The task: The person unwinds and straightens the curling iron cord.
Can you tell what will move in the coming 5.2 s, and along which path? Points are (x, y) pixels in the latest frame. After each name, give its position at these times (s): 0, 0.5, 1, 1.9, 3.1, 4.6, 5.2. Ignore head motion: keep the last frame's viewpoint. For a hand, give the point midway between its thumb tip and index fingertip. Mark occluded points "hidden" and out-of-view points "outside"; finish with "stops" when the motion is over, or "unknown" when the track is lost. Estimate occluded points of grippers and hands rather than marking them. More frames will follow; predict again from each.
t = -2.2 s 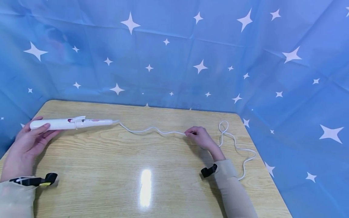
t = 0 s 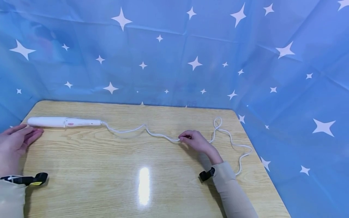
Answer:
left hand: (31, 123) (44, 119) (50, 115) (55, 114) (72, 117) (77, 115) (100, 121)
right hand: (184, 138) (187, 137) (212, 142) (236, 152) (237, 172) (229, 152) (225, 133)

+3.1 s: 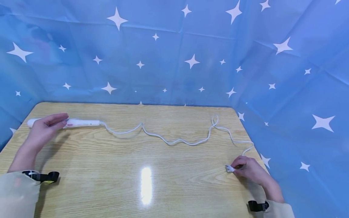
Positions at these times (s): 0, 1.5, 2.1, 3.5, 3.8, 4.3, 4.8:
white curling iron: (65, 124) (65, 124) (65, 124) (55, 124) (52, 125) (49, 126) (48, 126)
white power cord with plug: (181, 141) (180, 141) (180, 141) (177, 136) (175, 128) (177, 124) (177, 124)
left hand: (71, 118) (76, 116) (98, 121) (101, 127) (99, 127) (97, 124) (96, 123)
right hand: (236, 170) (228, 150) (224, 131) (223, 122) (226, 121) (234, 124) (236, 126)

